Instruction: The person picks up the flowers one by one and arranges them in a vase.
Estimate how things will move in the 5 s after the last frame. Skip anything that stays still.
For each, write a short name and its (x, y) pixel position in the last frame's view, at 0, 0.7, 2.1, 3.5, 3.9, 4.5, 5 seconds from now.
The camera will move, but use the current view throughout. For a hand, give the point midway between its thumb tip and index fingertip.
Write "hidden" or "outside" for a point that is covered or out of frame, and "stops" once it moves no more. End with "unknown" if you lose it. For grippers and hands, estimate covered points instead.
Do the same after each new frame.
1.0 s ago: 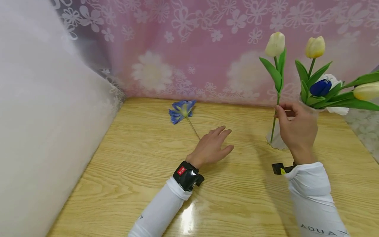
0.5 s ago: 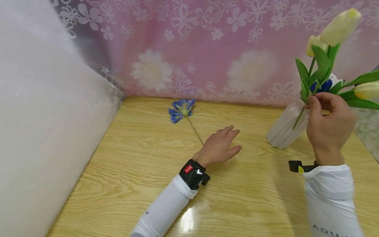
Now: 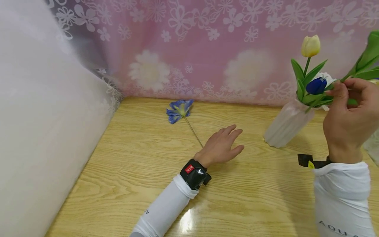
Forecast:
cream tulip with green leaves: (361, 67) (377, 70) (360, 76) (326, 88) stops
left hand: (245, 138) (248, 139) (245, 142) (225, 140) (212, 138) (198, 137) (191, 139)
right hand: (344, 79) (356, 74) (337, 89) (255, 129) (238, 133) (211, 136) (199, 135)

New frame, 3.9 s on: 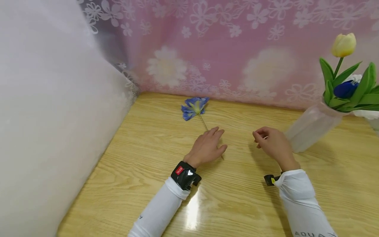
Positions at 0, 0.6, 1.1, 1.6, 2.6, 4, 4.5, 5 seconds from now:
blue iris flower: (199, 113) (199, 113) (199, 113) (198, 113) (220, 91) (366, 61) outside hidden
left hand: (227, 137) (212, 135) (205, 137) (203, 137) (210, 138) (245, 137) (251, 137) (252, 137)
right hand: (254, 134) (226, 136) (214, 134) (212, 134) (224, 126) (332, 99) (373, 88) outside

